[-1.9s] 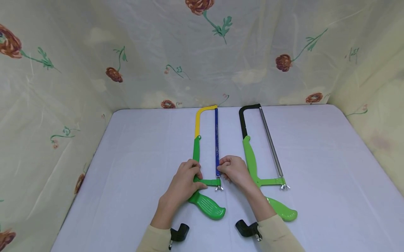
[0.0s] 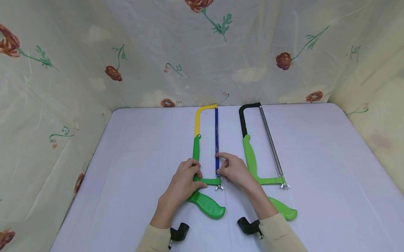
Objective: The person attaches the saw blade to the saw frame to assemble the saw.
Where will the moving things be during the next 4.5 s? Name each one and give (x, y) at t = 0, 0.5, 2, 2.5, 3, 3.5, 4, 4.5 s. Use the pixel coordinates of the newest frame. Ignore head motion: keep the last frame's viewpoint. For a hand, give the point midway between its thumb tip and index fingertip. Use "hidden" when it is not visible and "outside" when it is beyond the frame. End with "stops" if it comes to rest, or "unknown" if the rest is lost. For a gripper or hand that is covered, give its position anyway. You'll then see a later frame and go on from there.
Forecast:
right hand: (223, 161) (226, 168) (229, 185) stops

